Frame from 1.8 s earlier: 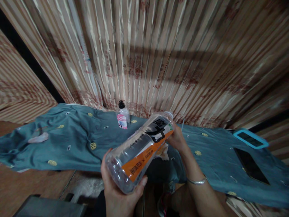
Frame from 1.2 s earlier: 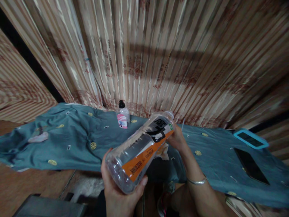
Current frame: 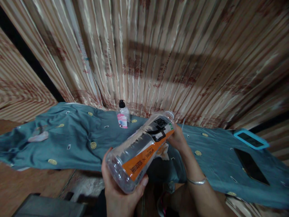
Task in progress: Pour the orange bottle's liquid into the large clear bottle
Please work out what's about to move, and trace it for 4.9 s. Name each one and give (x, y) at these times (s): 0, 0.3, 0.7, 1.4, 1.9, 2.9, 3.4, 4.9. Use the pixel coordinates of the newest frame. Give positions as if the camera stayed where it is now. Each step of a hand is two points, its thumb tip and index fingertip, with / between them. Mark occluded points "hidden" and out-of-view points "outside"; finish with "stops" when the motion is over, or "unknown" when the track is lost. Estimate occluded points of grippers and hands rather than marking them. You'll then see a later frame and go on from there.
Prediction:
large clear bottle with orange label: (139, 152) (139, 152) (137, 152) (134, 151) (137, 149) (139, 138) (137, 140) (137, 147)
left hand: (145, 171)/(113, 152) (145, 173)/(112, 153) (143, 170)/(111, 152) (140, 168)/(116, 159) (139, 167)/(110, 149) (138, 161)/(112, 140) (136, 161)/(111, 142) (135, 164)/(109, 145)

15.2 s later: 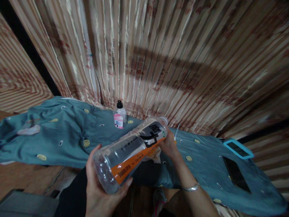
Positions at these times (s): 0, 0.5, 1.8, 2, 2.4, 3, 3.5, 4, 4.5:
large clear bottle with orange label: (130, 155) (130, 155) (131, 153) (131, 153) (132, 151) (134, 149) (133, 147) (133, 143) (133, 147)
left hand: (130, 170)/(101, 147) (130, 170)/(101, 146) (131, 171)/(101, 146) (131, 171)/(102, 146) (133, 170)/(98, 145) (135, 172)/(103, 145) (134, 171)/(105, 145) (131, 167)/(108, 146) (133, 173)/(104, 145)
right hand: (153, 133)/(154, 124) (154, 133)/(154, 126) (153, 134)/(154, 124) (153, 133)/(154, 125) (151, 134)/(158, 118) (154, 137)/(160, 121) (154, 137)/(159, 124) stops

